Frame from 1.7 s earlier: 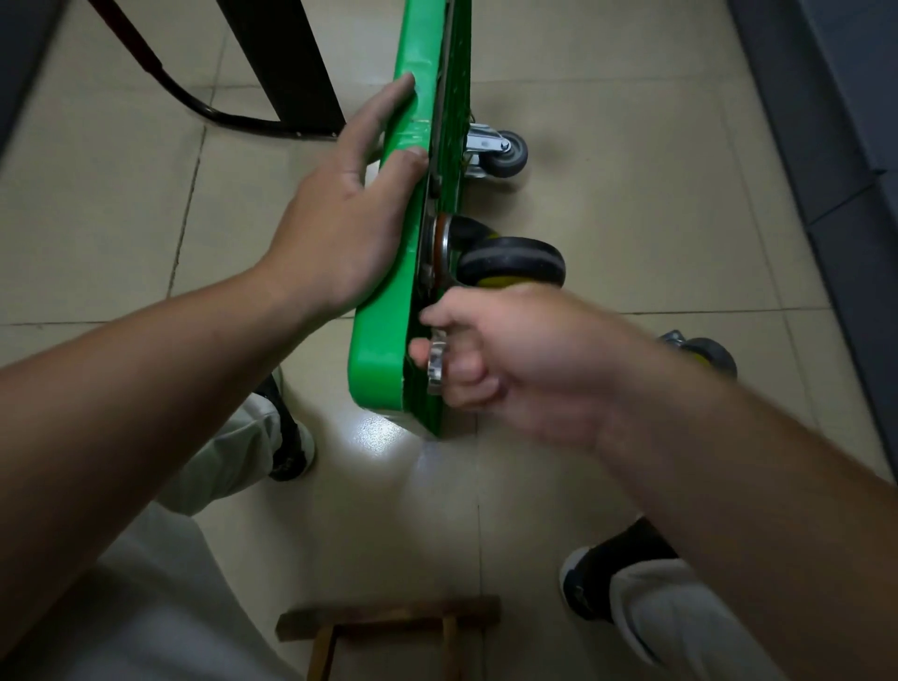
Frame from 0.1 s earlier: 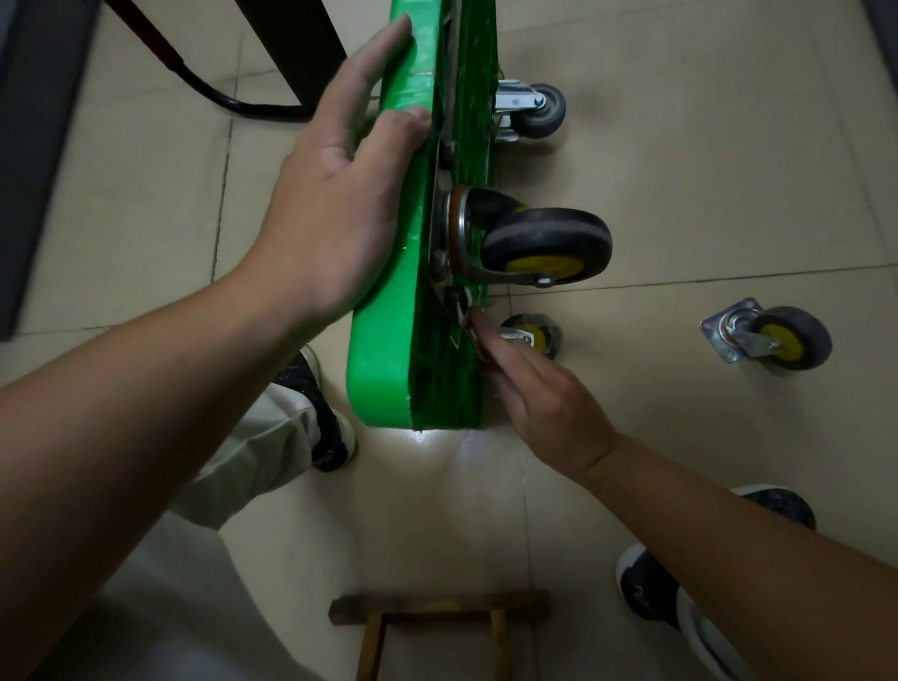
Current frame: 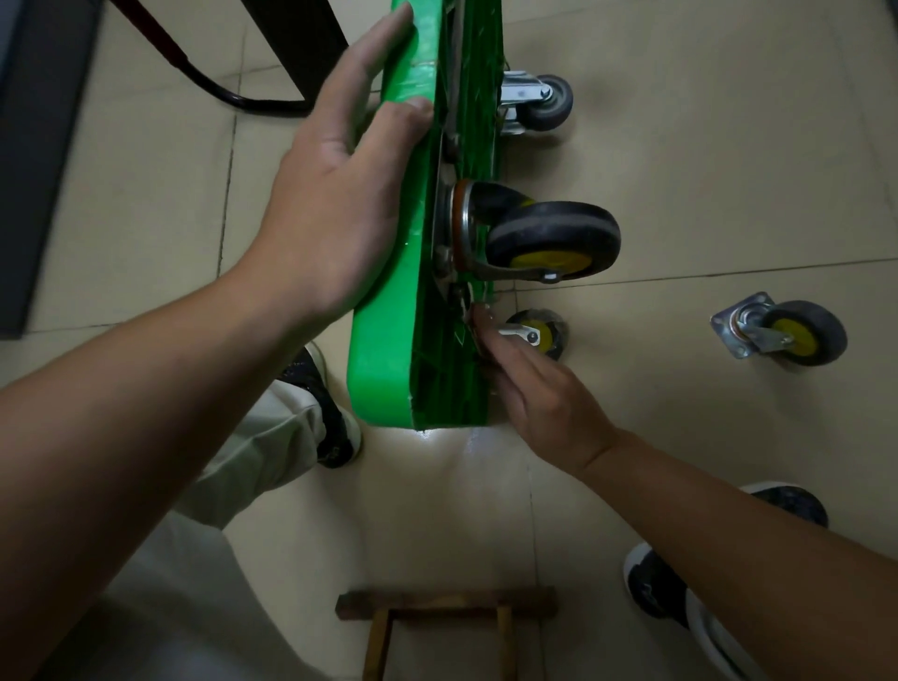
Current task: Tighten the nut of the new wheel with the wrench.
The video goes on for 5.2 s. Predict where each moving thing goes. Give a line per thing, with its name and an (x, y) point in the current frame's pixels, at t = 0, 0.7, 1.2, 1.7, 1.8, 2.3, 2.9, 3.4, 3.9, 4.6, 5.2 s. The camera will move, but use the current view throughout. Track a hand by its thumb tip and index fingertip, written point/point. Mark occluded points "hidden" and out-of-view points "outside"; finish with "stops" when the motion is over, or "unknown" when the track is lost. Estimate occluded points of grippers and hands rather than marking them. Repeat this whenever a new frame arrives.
silver open-end wrench: (483, 351) (477, 382) (466, 322) (499, 314) (512, 332) (511, 422) (488, 374) (480, 361) (479, 355) (465, 339) (486, 405)
green platform trolley with casters: (449, 157) (448, 156) (446, 135) (443, 131) (443, 131) (442, 126) (448, 143) (448, 153) (447, 153) (442, 126) (440, 124)
left hand: (412, 98)/(398, 12) (407, 100)/outside (409, 94)/(401, 1) (413, 90)/outside (415, 89)/outside (412, 87)/outside (407, 99)/(397, 4) (408, 98)/outside (403, 95)/(391, 0) (416, 87)/outside (420, 82)/outside
right hand: (494, 358)/(491, 298) (475, 395)/(474, 310) (440, 285)/(436, 322) (461, 289)/(484, 296) (471, 303)/(492, 305) (494, 429)/(494, 344) (485, 400)/(483, 330) (481, 365)/(481, 314) (487, 369)/(481, 316) (443, 299)/(438, 318) (467, 361)/(489, 293)

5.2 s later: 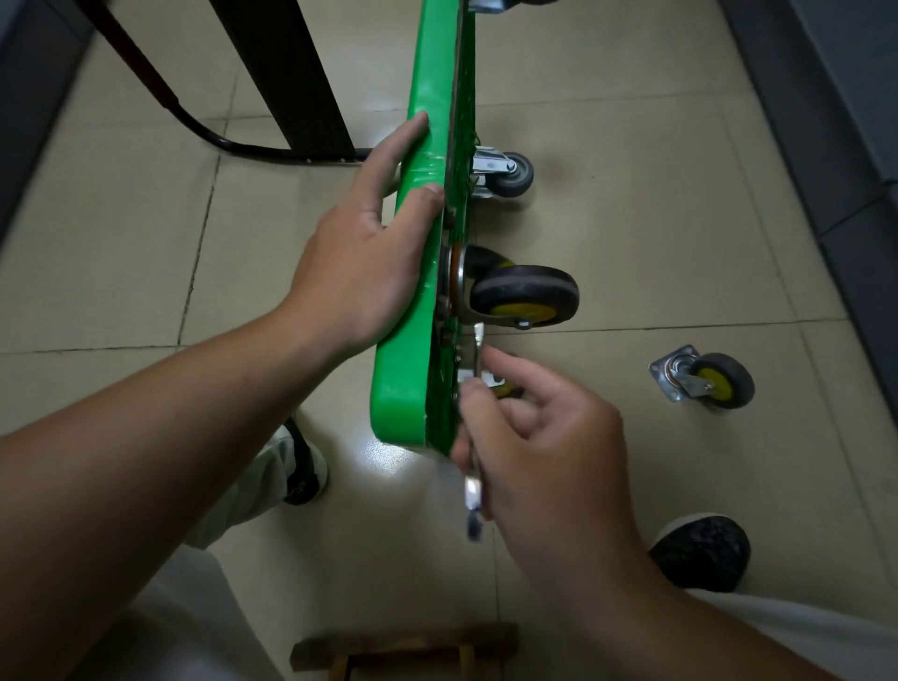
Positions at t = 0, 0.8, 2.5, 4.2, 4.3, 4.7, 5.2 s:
silver open-end wrench: (474, 428) (496, 395) (457, 408) (473, 398) (471, 397) (465, 397) (457, 395)
left hand: (434, 176)/(428, 96) (419, 187)/(417, 114) (412, 184)/(405, 132) (419, 187)/(407, 140) (419, 189)/(414, 139) unknown
right hand: (462, 390)/(477, 336) (498, 409)/(501, 366) (453, 417)/(457, 356) (472, 399)/(475, 354) unknown

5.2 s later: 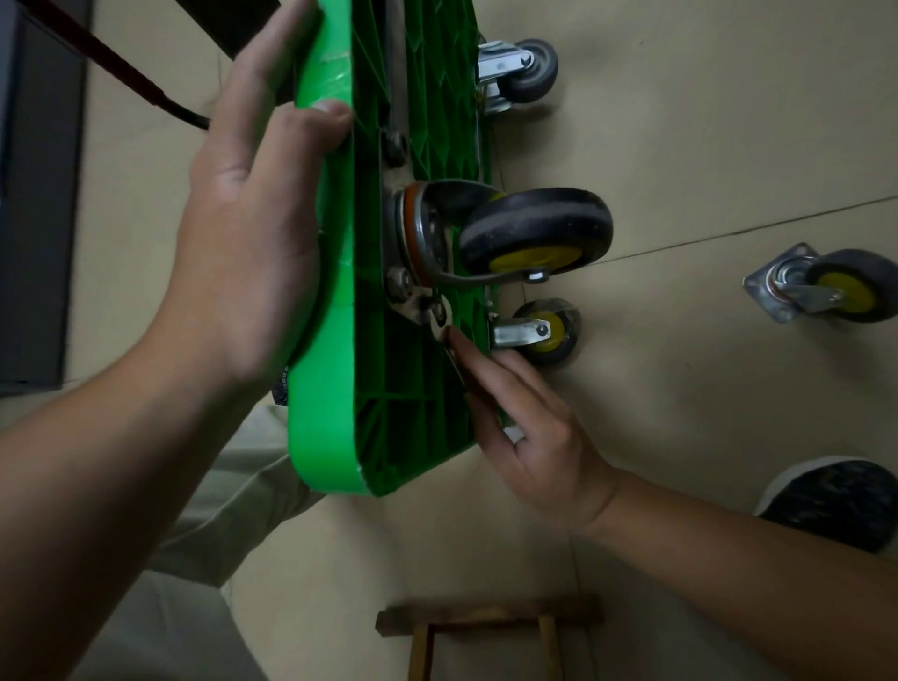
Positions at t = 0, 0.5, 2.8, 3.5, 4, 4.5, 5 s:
silver open-end wrench: (466, 379) (467, 419) (477, 428) (531, 386) (495, 369) (473, 369) (454, 409)
right hand: (472, 386)/(468, 320) (456, 397)/(444, 328) (458, 370)/(438, 349) (525, 392)/(523, 319) (489, 368)/(483, 310) (470, 364)/(460, 321) (423, 333)/(422, 361)

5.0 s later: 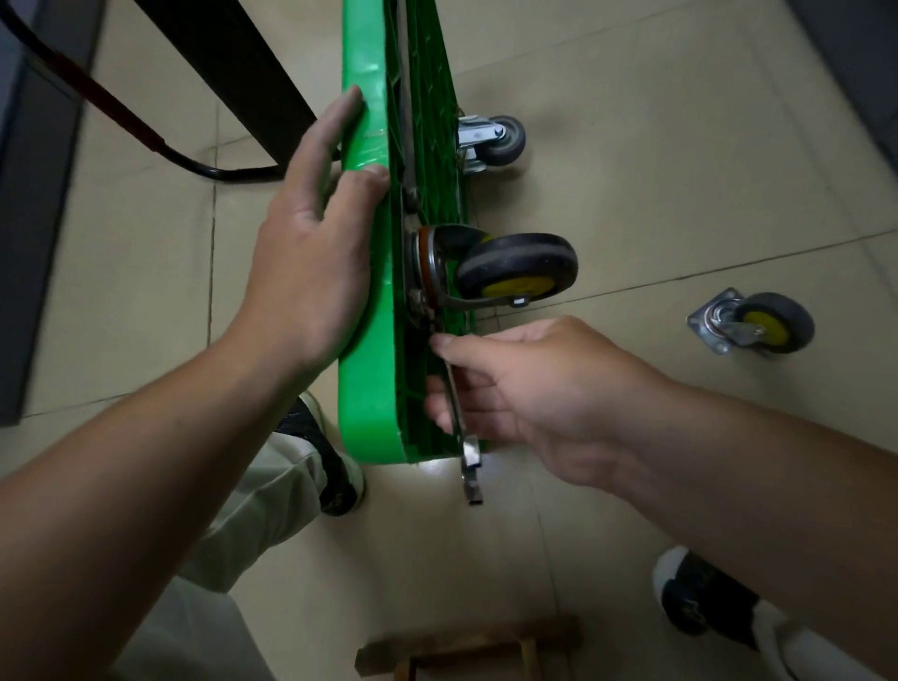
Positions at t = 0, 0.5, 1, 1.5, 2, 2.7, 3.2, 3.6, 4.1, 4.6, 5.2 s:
silver open-end wrench: (456, 407) (518, 395) (470, 376) (461, 422) (452, 425) (502, 425) (486, 365) (481, 358) (484, 363) (477, 377) (474, 376)
left hand: (368, 170)/(353, 90) (368, 165)/(351, 76) (363, 171)/(349, 89) (368, 166)/(351, 77) (362, 167)/(348, 86) (368, 166)/(355, 78) (371, 164)/(353, 74) (378, 166)/(352, 106) (365, 170)/(346, 112) (371, 166)/(348, 106) (372, 170)/(351, 90)
right hand: (432, 343)/(429, 368) (508, 403)/(504, 358) (465, 370)/(458, 339) (446, 380)/(438, 381) (427, 367)/(431, 384) (488, 414)/(484, 398) (474, 362)/(468, 337) (457, 351)/(454, 328) (457, 359)/(456, 345) (453, 371)/(445, 363) (450, 373)/(448, 370)

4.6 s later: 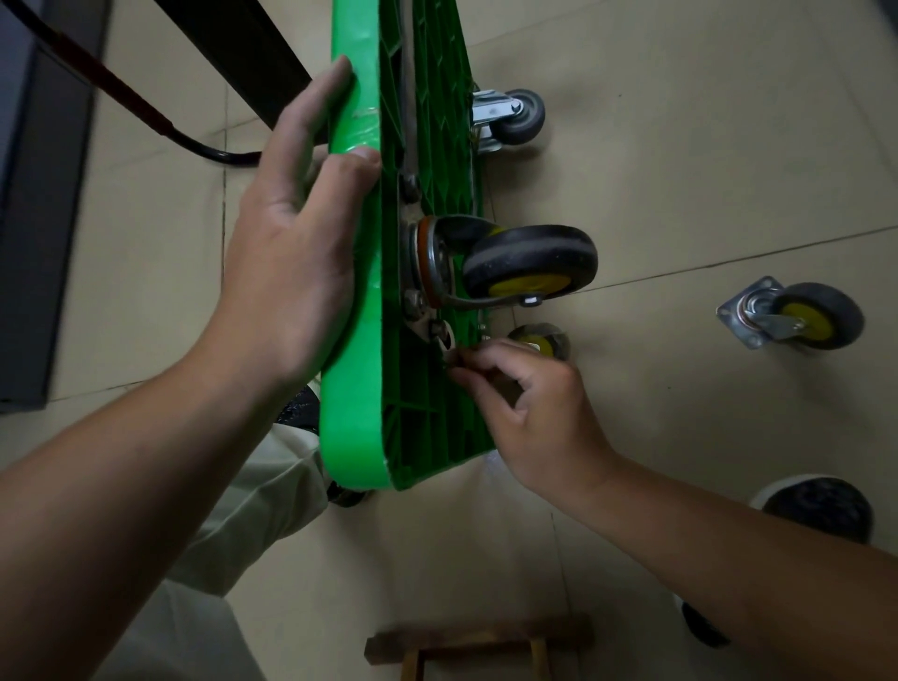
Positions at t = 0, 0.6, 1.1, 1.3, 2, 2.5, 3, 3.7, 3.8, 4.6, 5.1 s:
silver open-end wrench: (484, 379) (482, 378) (567, 472) (645, 566) (518, 116) (444, 110) (351, 65) (358, 79) (368, 83) (394, 57) (385, 73)
green platform trolley with casters: (408, 185) (407, 184) (387, 147) (367, 139) (383, 80) (335, 79) (290, 118) (287, 125) (287, 126) (288, 129) (282, 133)
left hand: (363, 151)/(338, 81) (361, 156)/(340, 62) (359, 140)/(341, 31) (345, 131)/(322, 16) (415, 202)/(339, 35) (310, 206)/(272, 51) (295, 230)/(256, 76) (285, 224)/(246, 73) (287, 225)/(246, 76) stops
right hand: (459, 373)/(451, 364) (456, 375)/(453, 371) (537, 471)/(562, 477) (540, 464)/(595, 533) (486, 140)/(468, 137) (415, 139)/(397, 157) (332, 135)/(327, 151) (336, 143)/(328, 146) (344, 143)/(343, 140) (377, 93)/(346, 112) (350, 121)/(355, 123)

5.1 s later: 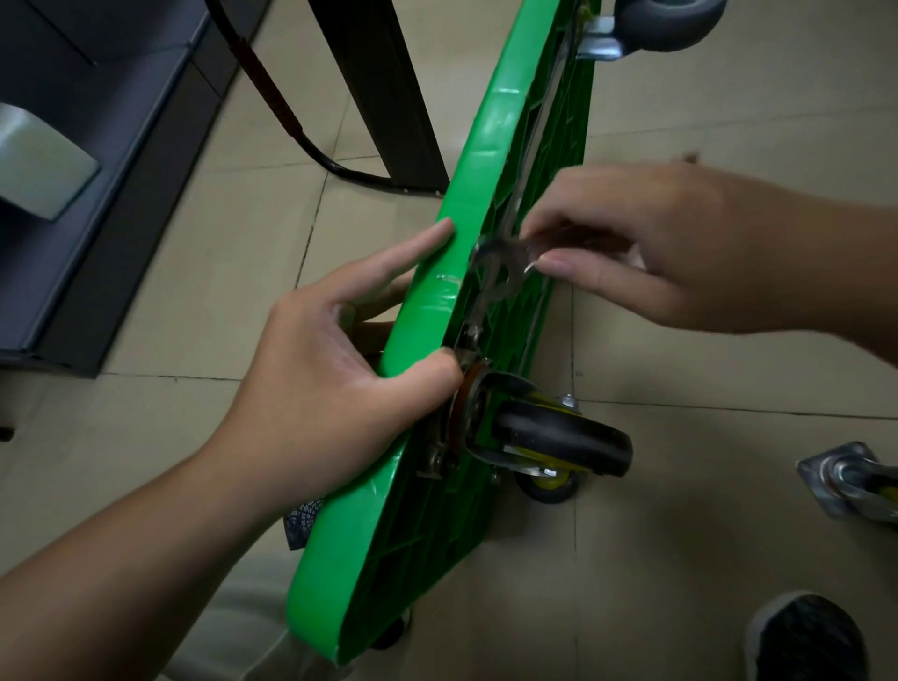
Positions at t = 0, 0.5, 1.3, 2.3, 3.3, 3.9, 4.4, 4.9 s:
silver open-end wrench: (582, 232) (555, 312) (556, 297) (597, 279) (527, 247) (531, 265) (538, 369) (513, 265)
green platform trolley with casters: (474, 274) (478, 274) (479, 274) (479, 272) (482, 276) (509, 262) (524, 266) (462, 251)
left hand: (456, 357)/(448, 215) (461, 357)/(453, 213) (465, 355)/(454, 217) (461, 359)/(449, 214) (498, 352)/(470, 212) (494, 328)/(461, 223) (497, 364)/(445, 225) (359, 311)/(372, 197)
right hand: (536, 269)/(530, 261) (478, 337)/(490, 338) (479, 339)/(502, 316) (565, 278)/(534, 293) (504, 283)/(512, 252) (495, 305)/(516, 262) (508, 351)/(518, 393) (511, 248)/(515, 245)

